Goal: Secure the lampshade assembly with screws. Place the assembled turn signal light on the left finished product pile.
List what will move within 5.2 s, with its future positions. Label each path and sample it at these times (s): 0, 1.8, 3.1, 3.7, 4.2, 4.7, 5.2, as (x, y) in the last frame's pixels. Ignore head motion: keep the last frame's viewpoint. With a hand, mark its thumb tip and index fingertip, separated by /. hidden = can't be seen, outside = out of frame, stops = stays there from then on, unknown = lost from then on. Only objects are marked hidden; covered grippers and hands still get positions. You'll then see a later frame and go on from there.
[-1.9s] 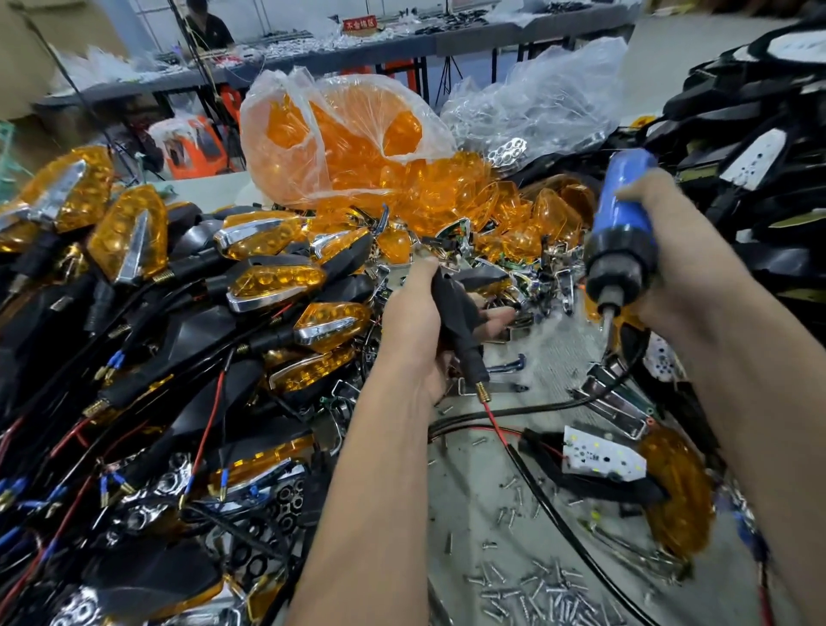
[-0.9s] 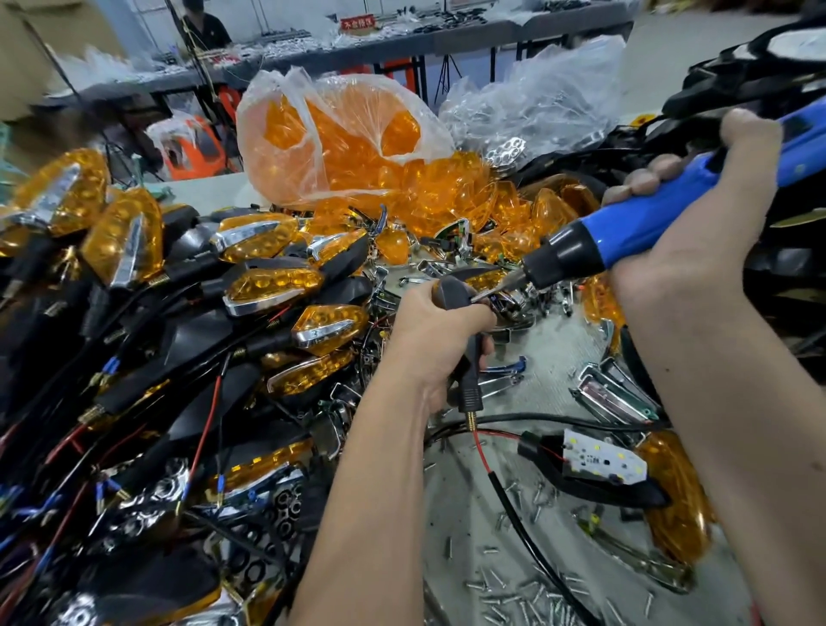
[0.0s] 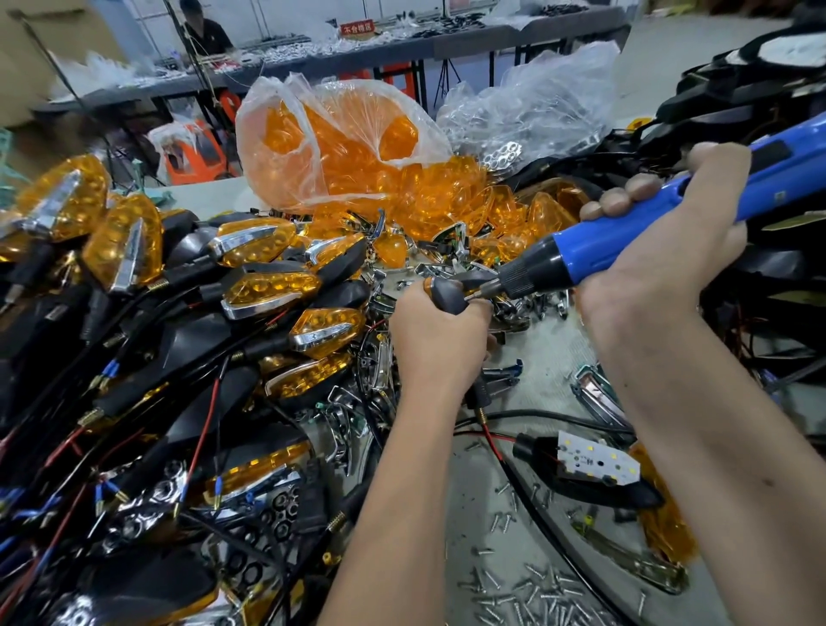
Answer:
assembled amber turn signal with cable: hidden hidden (435, 294) (484, 241) (513, 208) (163, 220) (166, 231)

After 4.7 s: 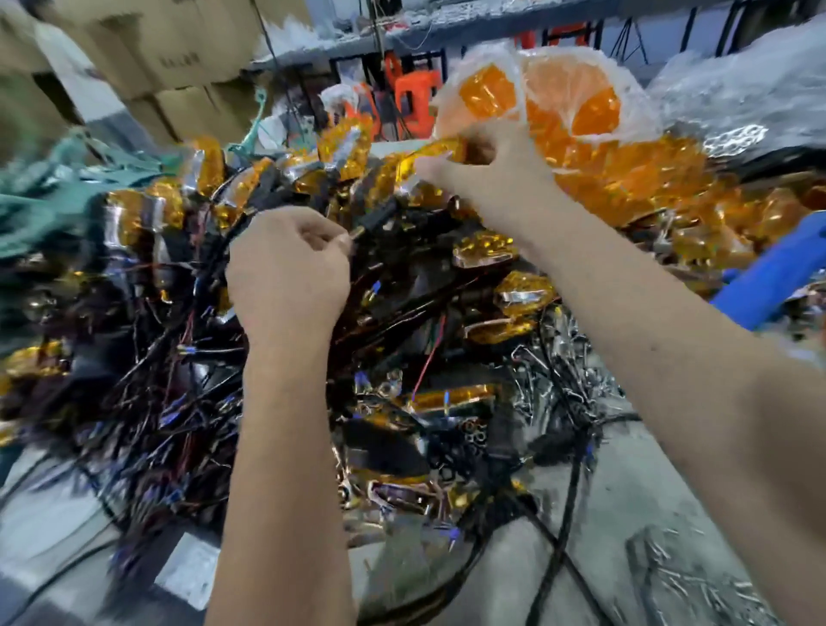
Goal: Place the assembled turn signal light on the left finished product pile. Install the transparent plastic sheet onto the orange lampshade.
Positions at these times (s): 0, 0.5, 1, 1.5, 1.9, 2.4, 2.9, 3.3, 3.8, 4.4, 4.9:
orange lampshade lens: hidden hidden hidden hidden hidden (721, 230) (643, 267) (659, 286) (667, 303) (661, 296) (661, 299)
chrome trim strip: hidden hidden hidden hidden hidden hidden (639, 360) (707, 263) (686, 280) (686, 280) (676, 281)
left hand: (346, 233)/(351, 243) (377, 199)/(354, 209) (647, 246)/(649, 266) (633, 266)/(645, 278) (678, 247)/(700, 244) (753, 250)/(740, 224) (652, 233)/(620, 227) (675, 260)/(651, 270) (647, 251)/(647, 275) (659, 246)/(643, 268) (677, 266)/(643, 268)
right hand: (415, 157)/(440, 142) (422, 155)/(462, 126) (657, 371)/(683, 345) (747, 428)/(742, 408) (722, 374)/(742, 374) (726, 363)/(735, 364) (645, 384)/(652, 364) (719, 287)/(706, 274) (717, 287)/(705, 279) (720, 287)/(704, 283) (697, 284)/(687, 281)

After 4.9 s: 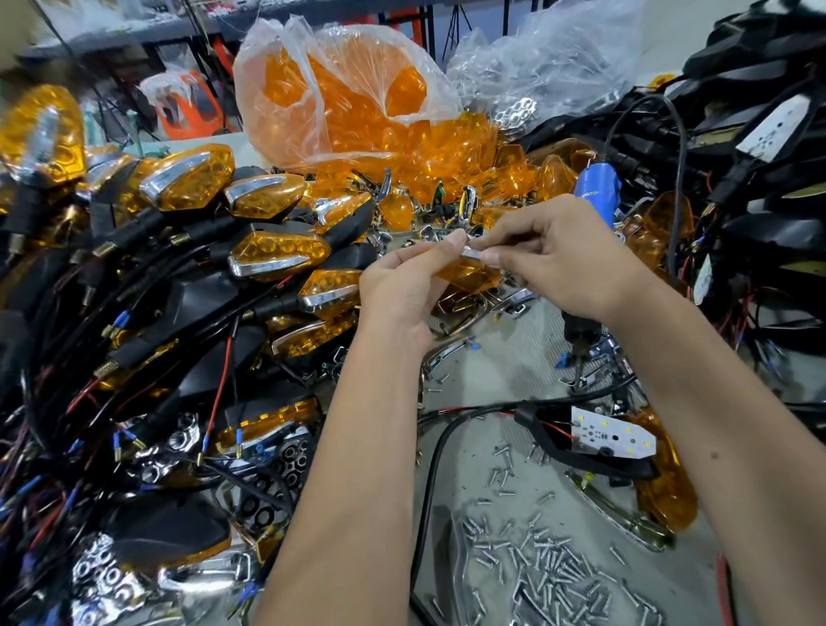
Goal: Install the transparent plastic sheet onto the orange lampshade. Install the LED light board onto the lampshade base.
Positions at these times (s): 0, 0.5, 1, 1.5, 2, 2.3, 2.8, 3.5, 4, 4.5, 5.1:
orange lampshade lens: (466, 271) (464, 265) (463, 270) (461, 243) (462, 245) (479, 240) (500, 336) (524, 346) stops
chrome trim strip: (471, 253) (470, 248) (468, 255) (473, 236) (462, 239) (485, 234) hidden hidden hidden hidden hidden
black lamp base with wired white LED board: hidden hidden hidden hidden hidden hidden hidden hidden (767, 232) (730, 216) (539, 220)
left hand: (467, 239)/(446, 244) (435, 238)/(435, 241) (466, 243)/(440, 239) (455, 226)/(438, 217) (477, 236)/(463, 229) (485, 229)/(476, 223) (469, 305)/(483, 295) (588, 237)/(581, 255) (706, 257)/(700, 227) (723, 169)/(699, 209) (496, 206)/(515, 218)
right hand: (486, 253)/(478, 252) (500, 249)/(490, 249) (488, 258)/(482, 262) (490, 225)/(481, 241) (491, 237)/(489, 247) (500, 230)/(515, 237) (489, 381)/(514, 343) (730, 239)/(730, 237) (753, 261)/(756, 213) (709, 237)/(717, 211) (580, 201)/(607, 205)

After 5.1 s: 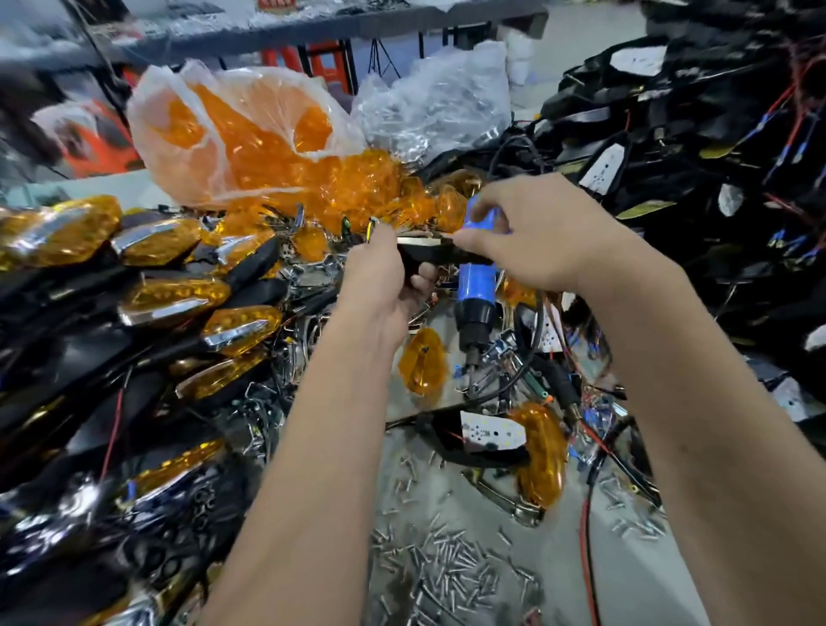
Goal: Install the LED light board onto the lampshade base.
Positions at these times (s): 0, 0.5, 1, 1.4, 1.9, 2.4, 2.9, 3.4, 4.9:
black lamp base with wired white LED board: (423, 249) (428, 236) (381, 291) (381, 290) (406, 269) (399, 276) (390, 277) (392, 276) (388, 315)
left hand: (387, 238)/(403, 248) (420, 221)/(442, 218) (378, 274)/(400, 282) (350, 222)/(392, 255) (406, 291)/(413, 265) (393, 291)/(414, 251) (386, 278)/(409, 259) (380, 287)/(400, 258) (254, 242)/(291, 248)
right hand: (450, 232)/(477, 233) (439, 223)/(496, 249) (411, 247)/(425, 282) (369, 277)/(382, 270) (415, 241)/(433, 242) (398, 253)/(409, 251) (387, 254)/(399, 238) (394, 239)/(395, 247) (377, 284)/(381, 285)

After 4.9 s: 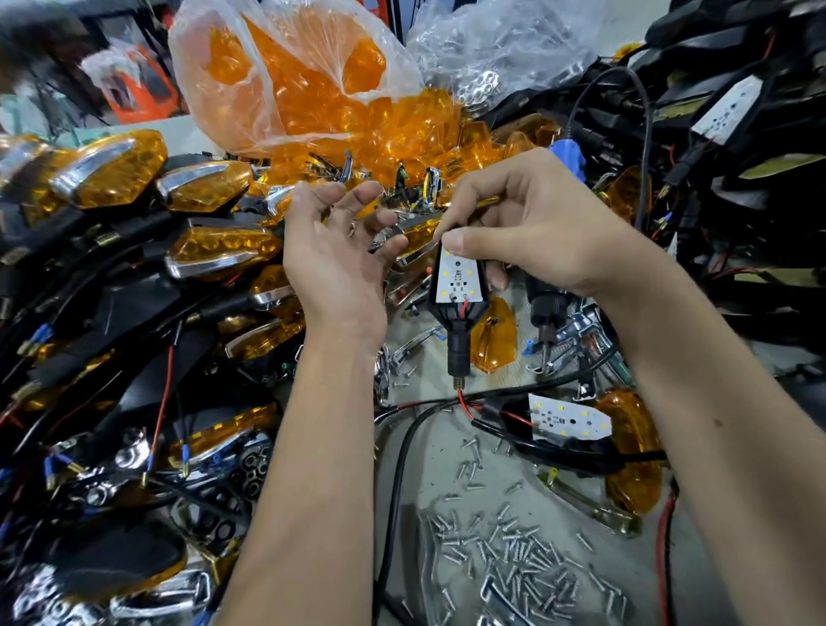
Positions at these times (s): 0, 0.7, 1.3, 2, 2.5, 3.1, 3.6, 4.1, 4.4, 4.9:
black lamp base with wired white LED board: (458, 279) (457, 283) (403, 272) (386, 266) (389, 271) (403, 250) (442, 249) (434, 255) stops
chrome multi-hole reflector: hidden hidden hidden hidden hidden (517, 91) (447, 193) (430, 238) (427, 237) (421, 240)
left hand: (310, 188)/(350, 197) (457, 265)/(476, 225) (377, 239)/(389, 224) (361, 251)/(368, 236) (362, 242)/(372, 229) (389, 236)/(396, 211) (429, 229)/(449, 209) (419, 225)/(441, 213) (415, 217)/(440, 208) (411, 217)/(437, 210)
right hand: (448, 242)/(452, 243) (452, 241)/(455, 245) (391, 179)/(399, 193) (374, 215)/(363, 197) (420, 200)/(427, 190) (519, 71)/(502, 52) (456, 181)/(456, 169) (442, 221)/(448, 219) (436, 219)/(440, 216) (425, 232)/(436, 223)

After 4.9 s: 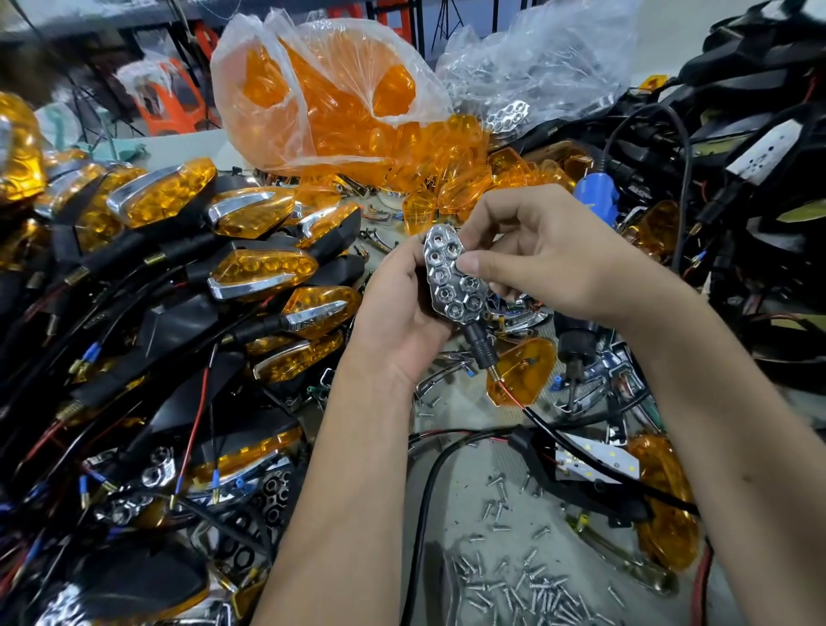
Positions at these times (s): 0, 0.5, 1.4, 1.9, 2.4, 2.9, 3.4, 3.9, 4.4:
black lamp base with wired white LED board: (456, 285) (451, 282) (468, 262) (451, 256) (460, 242) (460, 250) (464, 267) (456, 267) (457, 272)
chrome multi-hole reflector: (452, 272) (446, 272) (463, 254) (445, 250) (454, 234) (455, 243) stops
left hand: (441, 247)/(468, 241) (439, 242)/(453, 231) (444, 242)/(449, 224) (434, 250)/(458, 208) (432, 221)/(444, 207) (441, 242)/(451, 225) (459, 226)/(443, 245) (466, 238)/(441, 252) (456, 232)/(453, 242)
right hand: (457, 264)/(468, 255) (452, 271)/(472, 252) (478, 258)/(478, 255) (468, 254)/(461, 244) (471, 244)/(476, 236) (469, 254)/(469, 245) (455, 272)/(451, 231) (464, 271)/(460, 248) (471, 281)/(452, 243)

